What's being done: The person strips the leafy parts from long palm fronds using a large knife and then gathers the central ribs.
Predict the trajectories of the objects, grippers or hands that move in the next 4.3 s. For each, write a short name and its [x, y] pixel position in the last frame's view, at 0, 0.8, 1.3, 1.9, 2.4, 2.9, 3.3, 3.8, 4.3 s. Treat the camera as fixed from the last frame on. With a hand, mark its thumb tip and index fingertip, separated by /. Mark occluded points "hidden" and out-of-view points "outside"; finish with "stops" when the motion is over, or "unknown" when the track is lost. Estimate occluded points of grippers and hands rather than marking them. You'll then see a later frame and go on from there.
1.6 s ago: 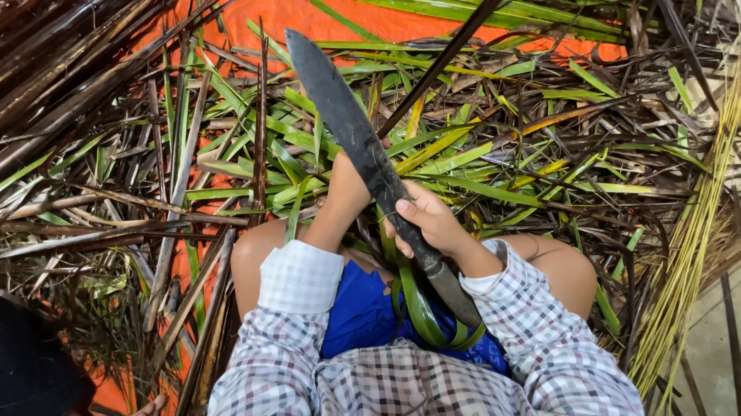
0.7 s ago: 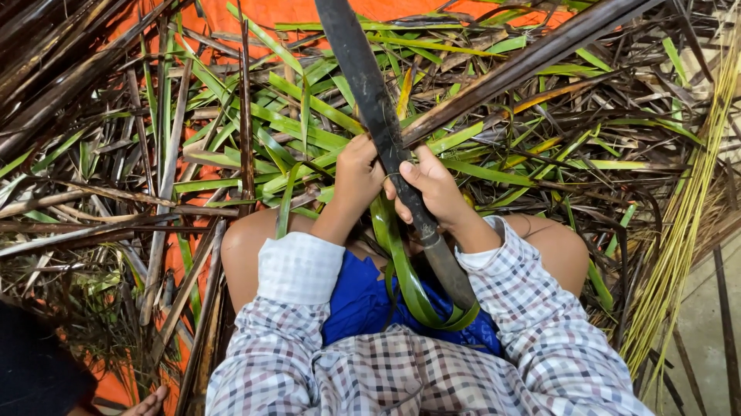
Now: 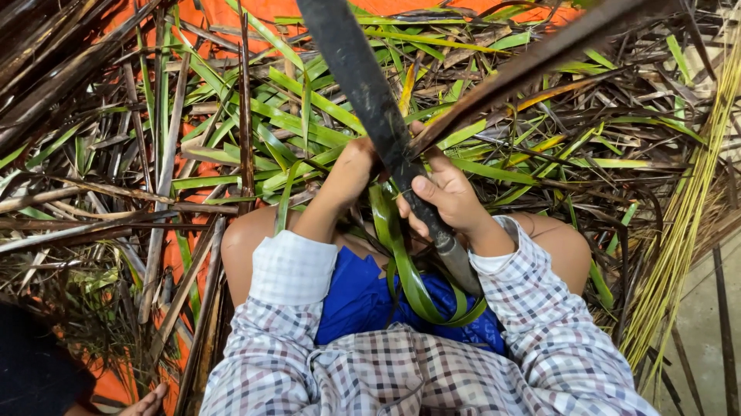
large dark knife: [389, 136] [389, 140] [388, 143] [444, 132] [474, 121] [472, 112] [464, 113] [512, 91] [555, 101]
long brown palm leaf with a thin central rib: [521, 69] [443, 61] [475, 69] [492, 80] [506, 86] [503, 86] [461, 97] [336, 159] [376, 150]
left hand: [392, 152]/[398, 166] [402, 153]/[399, 152] [396, 143]/[397, 141] [394, 150]/[392, 157] [350, 163]/[355, 158] [253, 164]/[266, 157] [189, 185]/[226, 182] [69, 245]/[78, 219] [171, 178]/[174, 166]
right hand: [415, 183]/[412, 127] [410, 178]/[412, 125] [406, 175]/[403, 129] [450, 142]/[446, 109] [476, 127]/[483, 91] [474, 115]/[489, 80] [466, 116]/[465, 101] [508, 99]/[511, 77] [554, 97]/[568, 77]

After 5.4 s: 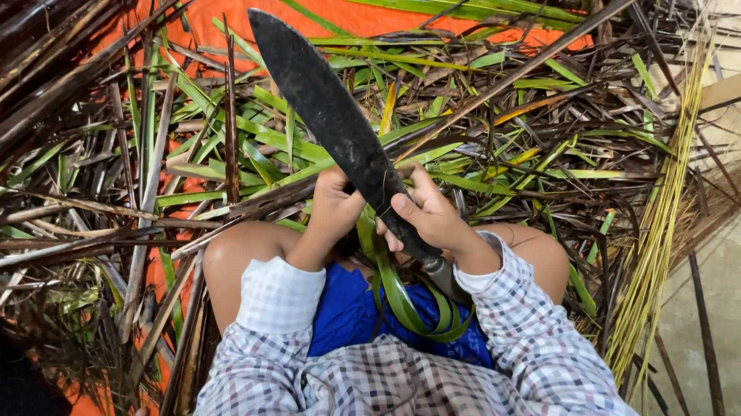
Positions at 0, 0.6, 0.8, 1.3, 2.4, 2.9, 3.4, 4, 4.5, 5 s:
large dark knife: [357, 156] [387, 147] [399, 142] [420, 142] [433, 144] [443, 138] [464, 133] [483, 134] [476, 129] [487, 121]
long brown palm leaf with a thin central rib: [463, 112] [476, 114] [483, 112] [472, 117] [458, 119] [443, 126] [422, 139] [416, 142] [392, 149] [359, 162]
left hand: [368, 170]/[374, 165] [368, 175]/[375, 169] [363, 174]/[372, 164] [329, 192]/[340, 182] [314, 212]/[326, 198] [274, 232]/[283, 220] [239, 241]/[254, 227] [218, 253]/[221, 243] [181, 256]/[185, 242] [108, 297]/[114, 287]
right hand: [397, 196]/[388, 183] [414, 188]/[417, 131] [423, 183]/[427, 128] [434, 171]/[435, 121] [446, 170]/[444, 119] [455, 159]/[454, 112] [470, 147]/[480, 97] [488, 137]/[499, 93] [480, 139]/[489, 95] [493, 122]/[512, 84]

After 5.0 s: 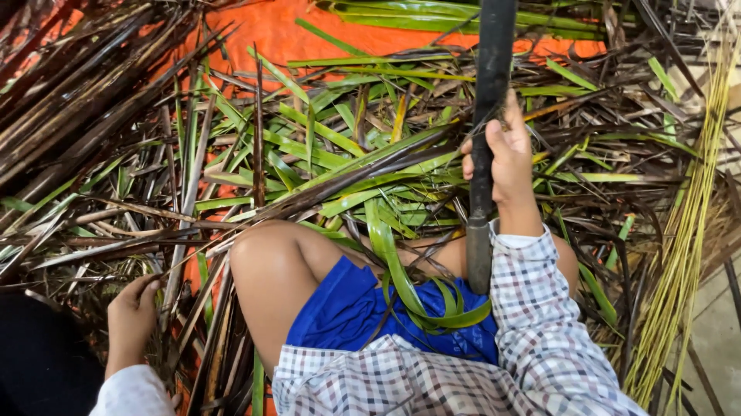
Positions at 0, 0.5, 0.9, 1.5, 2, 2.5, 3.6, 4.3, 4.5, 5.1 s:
large dark knife: [487, 121] [518, 116] [434, 133] [412, 149] [393, 151] [398, 150] [464, 142] [492, 138] [485, 137] [462, 138]
long brown palm leaf with a thin central rib: [370, 164] [449, 139] [475, 133] [495, 127] [479, 123] [456, 124] [447, 131] [448, 139] [441, 136] [438, 139]
left hand: [153, 285]/[158, 277] [175, 239]/[172, 230] [364, 134]/[374, 118] [391, 144]/[406, 133] [372, 161]/[386, 151] [371, 171]/[380, 156] [299, 200]/[314, 190] [225, 243]/[248, 223] [236, 240]/[256, 221] [234, 241]/[260, 225]
right hand: [491, 122]/[511, 87] [521, 114]/[526, 96] [435, 164]/[434, 144] [427, 182]/[405, 162] [409, 186]/[415, 131] [412, 186]/[422, 129] [466, 161]/[482, 106] [492, 147]/[516, 98] [485, 156]/[510, 100] [464, 171]/[482, 114]

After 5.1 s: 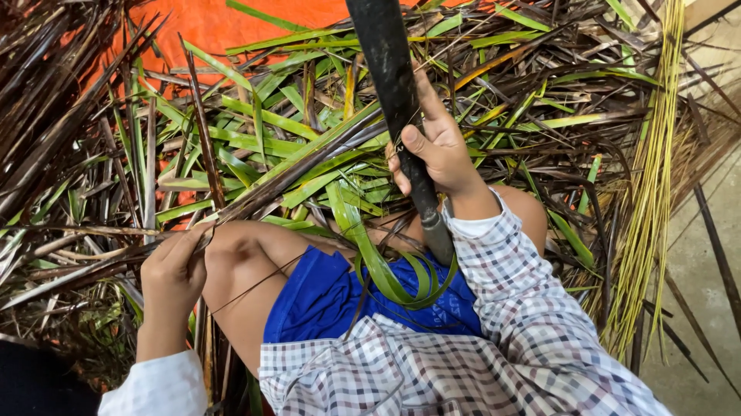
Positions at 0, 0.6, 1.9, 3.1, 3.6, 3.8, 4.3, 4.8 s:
large dark knife: [397, 98] [411, 93] [435, 89] [455, 90] [420, 92] [395, 96] [344, 122] [359, 124]
long brown palm leaf with a thin central rib: [376, 104] [368, 112] [354, 125] [345, 145] [393, 113] [390, 117] [373, 97] [396, 113]
left hand: [187, 246]/[211, 224] [167, 264]/[186, 239] [107, 306]/[124, 285] [94, 347]/[93, 327] [147, 241]/[124, 211] [207, 138]/[203, 129] [303, 110]/[299, 109] [339, 131]/[341, 126]
right hand: [403, 133]/[415, 69] [414, 128]/[430, 65] [436, 108]/[456, 49] [451, 97]/[480, 38] [416, 100]/[409, 71] [397, 107]/[394, 98] [354, 135]/[347, 129] [361, 130]/[354, 122]

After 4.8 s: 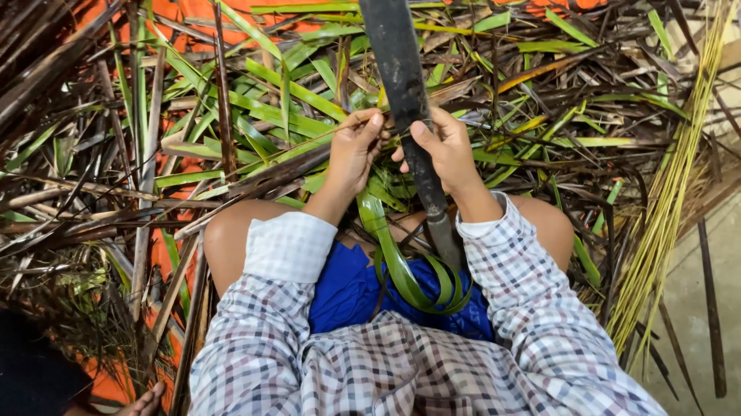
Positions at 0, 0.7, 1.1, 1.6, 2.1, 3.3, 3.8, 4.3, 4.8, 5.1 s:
large dark knife: [410, 116] [463, 105] [375, 128] [384, 126] [380, 124] [379, 121] [467, 103] [385, 116] [470, 102] [493, 97]
long brown palm leaf with a thin central rib: [446, 109] [474, 79] [442, 80] [439, 78] [439, 64] [411, 40] [445, 67] [427, 48] [461, 72] [476, 72]
left hand: [378, 117]/[379, 113] [355, 119]/[360, 112] [356, 118]/[366, 111] [353, 117]/[365, 111] [354, 124]/[369, 120] [325, 109]/[329, 103] [300, 106]/[305, 104] [315, 107]/[318, 106] [302, 105]/[309, 104] [306, 112]/[315, 105]
right hand: [412, 122]/[404, 112] [461, 98]/[455, 90] [384, 144]/[395, 100] [394, 141]/[400, 90] [388, 148]/[384, 99] [390, 138]/[383, 129] [468, 93]/[464, 88] [395, 134]/[385, 124] [469, 93]/[465, 86] [495, 97]/[484, 78]

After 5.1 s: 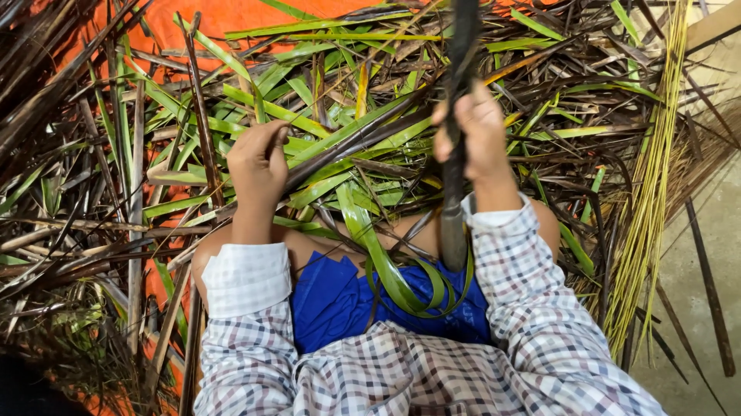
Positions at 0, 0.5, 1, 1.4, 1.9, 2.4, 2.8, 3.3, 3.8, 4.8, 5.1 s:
large dark knife: [457, 102] [343, 140] [470, 100] [397, 115] [415, 113] [415, 141] [391, 169] stops
long brown palm leaf with a thin central rib: [440, 79] [389, 110] [450, 81] [416, 93] [417, 95] [418, 98] [414, 95] [418, 98] [470, 97] [661, 176] hidden
left hand: [281, 132]/[289, 124] [286, 127]/[297, 126] [285, 130]/[295, 129] [290, 129]/[301, 130] [280, 128]/[292, 128] [289, 131]/[297, 131] [299, 137]/[303, 129] [312, 137]/[318, 136] [327, 145]/[332, 143] [314, 134]/[309, 154] [317, 133]/[327, 110]
right hand: [461, 101]/[450, 83] [356, 155]/[342, 142] [474, 81]/[469, 77] [402, 126]/[397, 118] [414, 110]/[409, 103] [412, 117]/[414, 113] [419, 97]/[423, 70] [428, 97]/[422, 101] [430, 125]/[432, 93] [636, 272]/[652, 271] [702, 243]/[717, 239]

